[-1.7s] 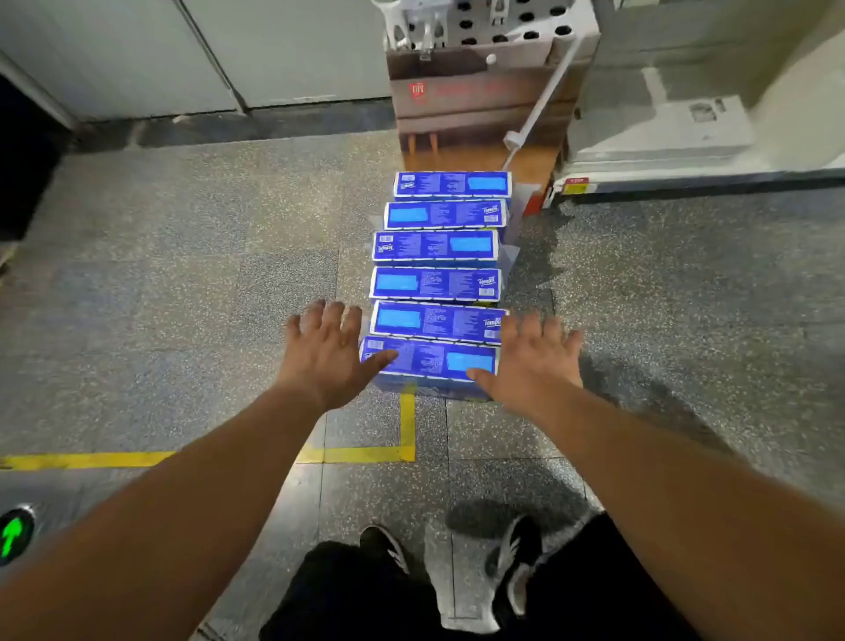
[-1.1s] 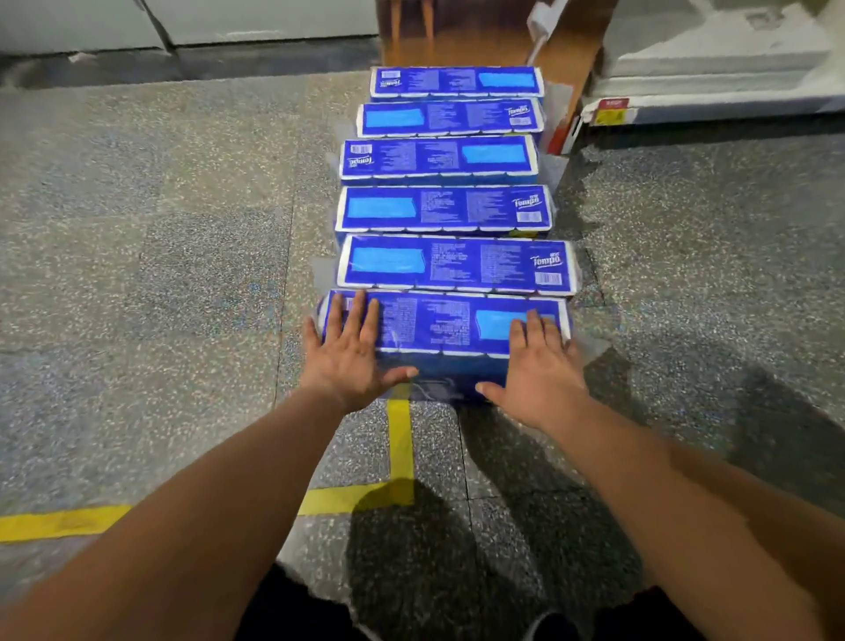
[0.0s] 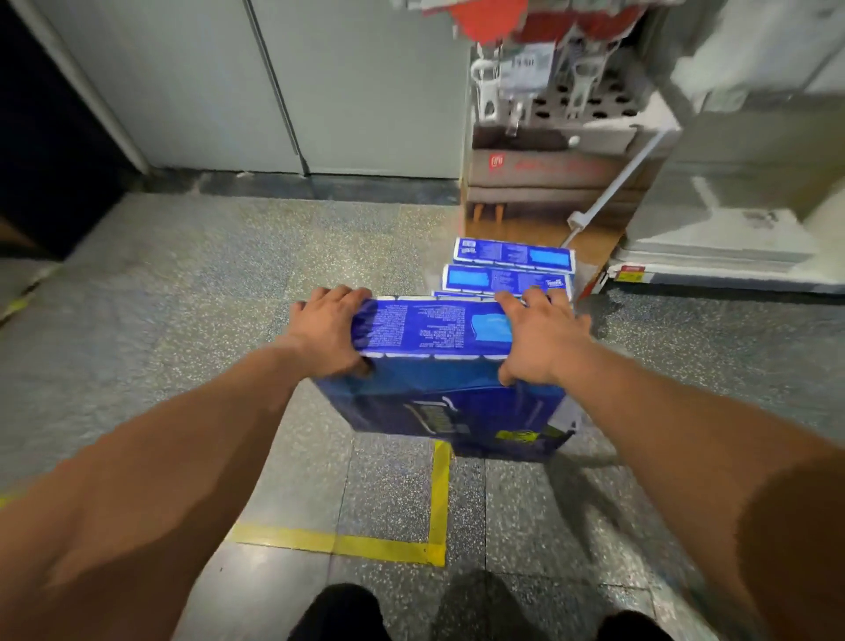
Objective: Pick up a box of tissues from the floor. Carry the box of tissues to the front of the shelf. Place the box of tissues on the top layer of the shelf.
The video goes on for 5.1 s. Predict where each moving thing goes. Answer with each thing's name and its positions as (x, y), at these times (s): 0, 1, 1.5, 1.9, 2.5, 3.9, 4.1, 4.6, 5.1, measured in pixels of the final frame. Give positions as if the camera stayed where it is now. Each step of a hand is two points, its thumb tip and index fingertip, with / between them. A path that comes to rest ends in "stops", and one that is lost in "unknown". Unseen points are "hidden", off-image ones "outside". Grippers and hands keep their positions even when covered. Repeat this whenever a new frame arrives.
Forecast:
blue Tempo tissue pack: (442, 373) hidden hidden outside outside hidden hidden hidden hidden

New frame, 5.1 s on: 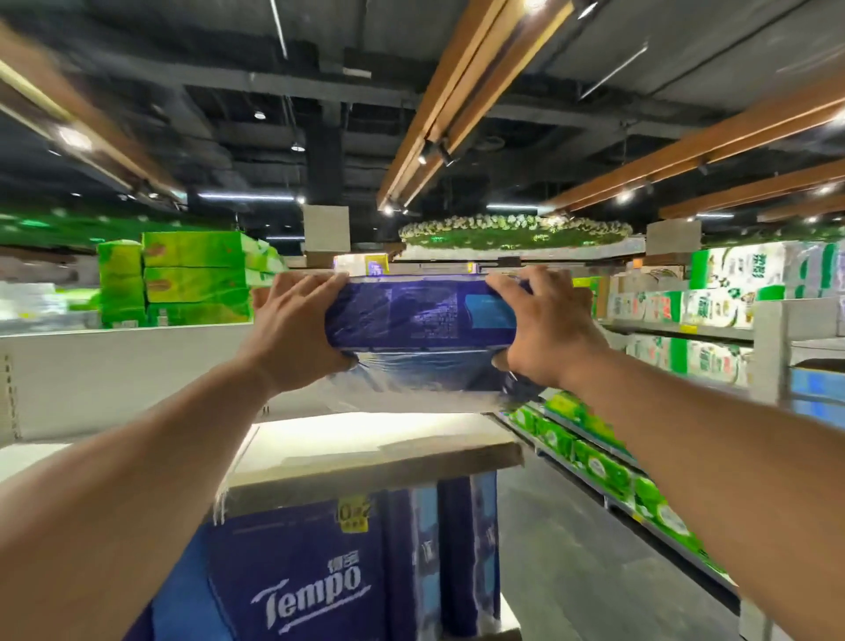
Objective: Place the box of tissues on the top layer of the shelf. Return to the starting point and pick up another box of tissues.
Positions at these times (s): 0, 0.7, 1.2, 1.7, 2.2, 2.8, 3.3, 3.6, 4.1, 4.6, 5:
blue Tempo tissue pack: (422, 341) (418, 342) (404, 343) (401, 349) (410, 339) (488, 344) (488, 344) (488, 344) hidden hidden hidden
left hand: (359, 362)/(344, 275) (375, 340)/(364, 300) (383, 332)/(362, 281) (376, 336)/(360, 282) (369, 349)/(365, 296) (448, 401)/(424, 328) outside/(60, 470) unknown
right hand: (492, 360)/(492, 274) (454, 336)/(452, 295) (421, 325)/(434, 278) (414, 324)/(428, 274) (422, 339)/(431, 297) (466, 397)/(473, 341) (342, 575)/(347, 428) unknown

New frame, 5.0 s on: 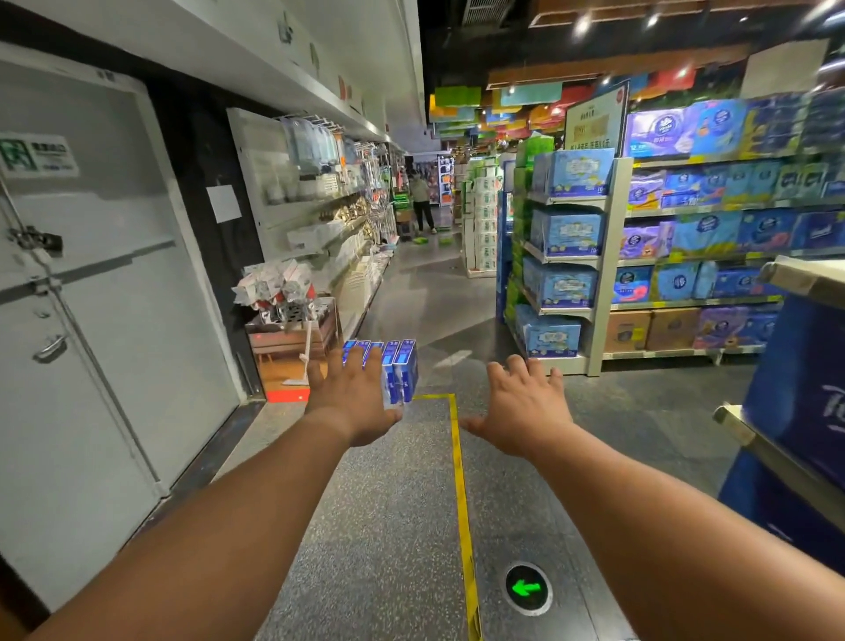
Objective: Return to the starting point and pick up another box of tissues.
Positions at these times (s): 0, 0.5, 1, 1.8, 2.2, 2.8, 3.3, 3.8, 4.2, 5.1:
blue Tempo tissue pack: (405, 370) (405, 370) (405, 370) (405, 370) (405, 370) (405, 370) (405, 370) (405, 370) (403, 370) (404, 387)
left hand: (405, 405)/(375, 334) (420, 353)/(399, 313) (447, 308)/(427, 282) (451, 283)/(433, 270) (451, 279)/(433, 270) (446, 278)/(429, 274) (430, 281)/(414, 281) (426, 301)/(411, 304) (418, 337)/(402, 338) (415, 356)/(398, 356)
right hand: (457, 415)/(490, 361) (450, 351)/(472, 317) (474, 305)/(486, 284) (471, 276)/(475, 264) (473, 271)/(471, 262) (461, 266)/(456, 260) (441, 274)/(433, 271) (430, 292)/(420, 291) (420, 328)/(409, 324) (417, 351)/(403, 344)

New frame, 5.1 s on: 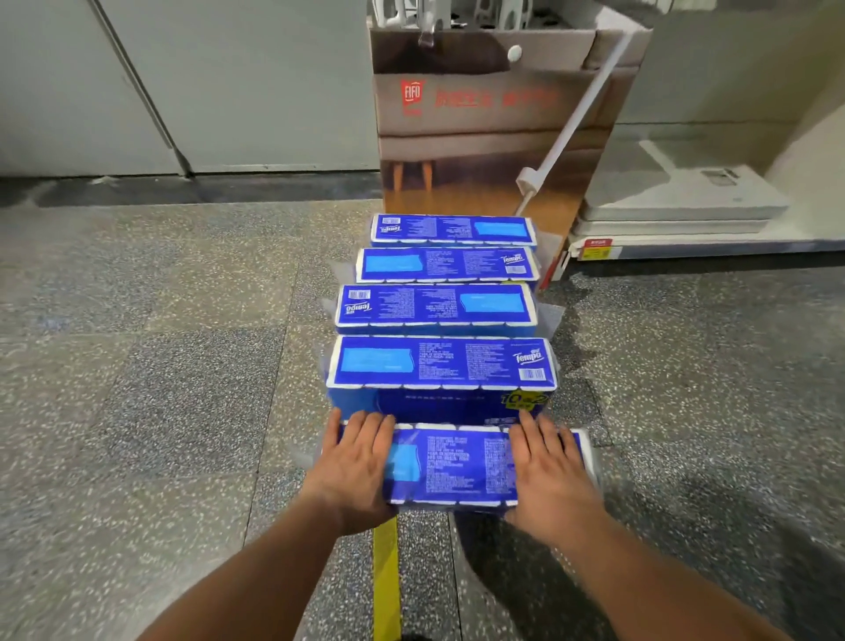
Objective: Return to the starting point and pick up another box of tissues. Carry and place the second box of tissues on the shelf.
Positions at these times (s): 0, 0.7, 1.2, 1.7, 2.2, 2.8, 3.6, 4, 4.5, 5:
blue Tempo tissue pack: (452, 469) (437, 391) hidden hidden hidden hidden hidden hidden hidden hidden
left hand: (411, 499)/(389, 409) (308, 371)/(327, 220) unknown
right hand: (501, 501)/(514, 414) (550, 403)/(560, 222) unknown

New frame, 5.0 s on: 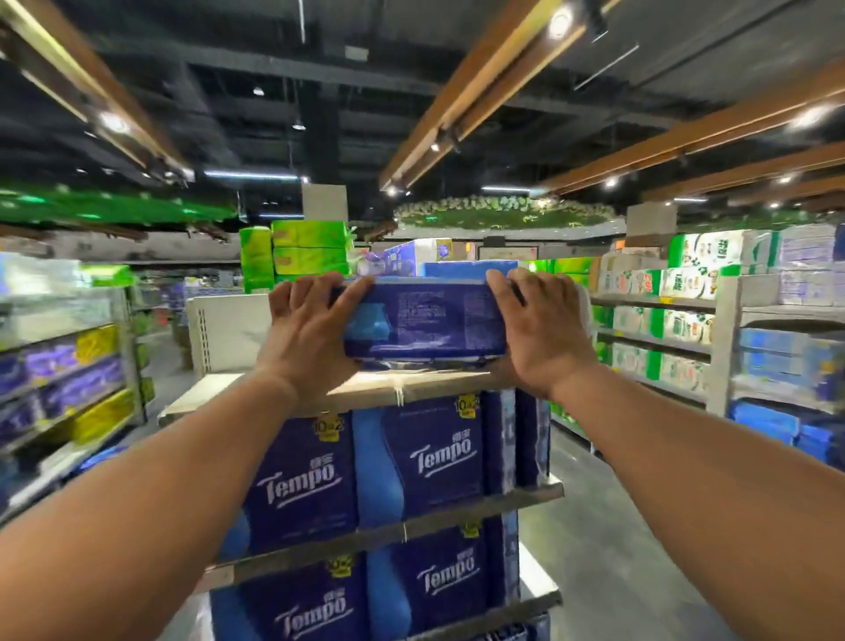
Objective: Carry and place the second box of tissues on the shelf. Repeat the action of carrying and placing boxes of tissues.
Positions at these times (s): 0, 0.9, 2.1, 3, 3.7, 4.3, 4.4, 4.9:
blue Tempo tissue pack: (425, 324) (376, 326) (364, 327) (365, 321) (368, 313) (368, 313) (368, 313) hidden
left hand: (372, 359)/(363, 279) (350, 330)/(349, 286) (342, 307)/(333, 261) (341, 303)/(332, 258) (360, 329)/(341, 281) (390, 424)/(345, 358) (384, 472)/(327, 398) unknown
right hand: (502, 349)/(498, 276) (415, 322)/(413, 278) (390, 293)/(393, 261) (400, 285)/(394, 262) (403, 312)/(402, 293) (433, 388)/(420, 361) (420, 415)/(406, 389) outside

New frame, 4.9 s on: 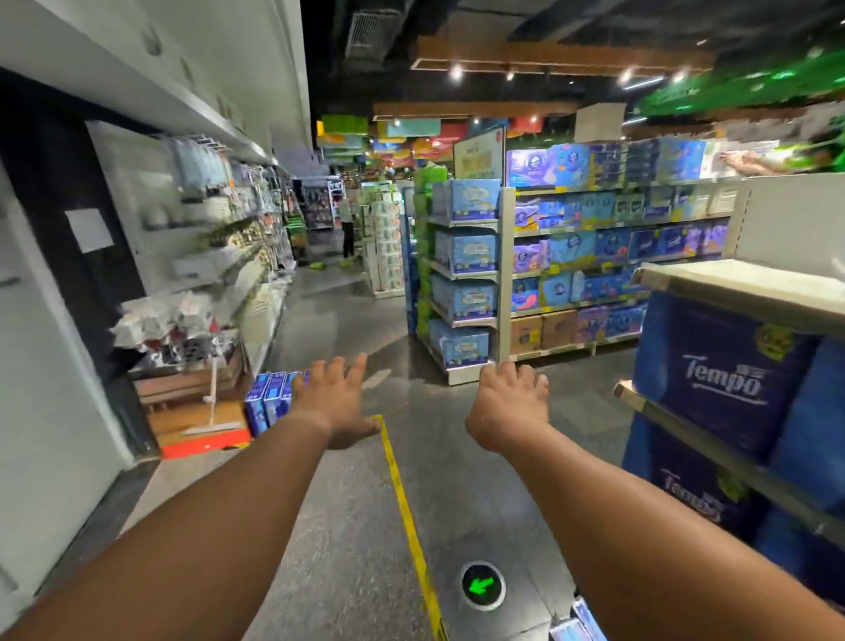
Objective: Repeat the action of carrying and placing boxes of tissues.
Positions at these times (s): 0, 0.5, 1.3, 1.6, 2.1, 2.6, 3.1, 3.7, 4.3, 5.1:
left hand: (385, 420)/(360, 350) (392, 436)/(358, 373) (363, 374)/(336, 345) (356, 356)/(334, 330) (359, 315)/(339, 298) (370, 302)/(354, 291) (370, 284)/(358, 276) (348, 286)/(330, 285) (318, 297)/(299, 296) (309, 334)/(293, 338)
right hand: (476, 410)/(485, 377) (483, 407)/(489, 380) (423, 349)/(431, 331) (398, 336)/(406, 323) (391, 300)/(396, 292) (390, 285)/(392, 278) (387, 272)/(389, 266) (362, 272)/(358, 270) (327, 282)/(320, 278) (313, 327)/(304, 327)

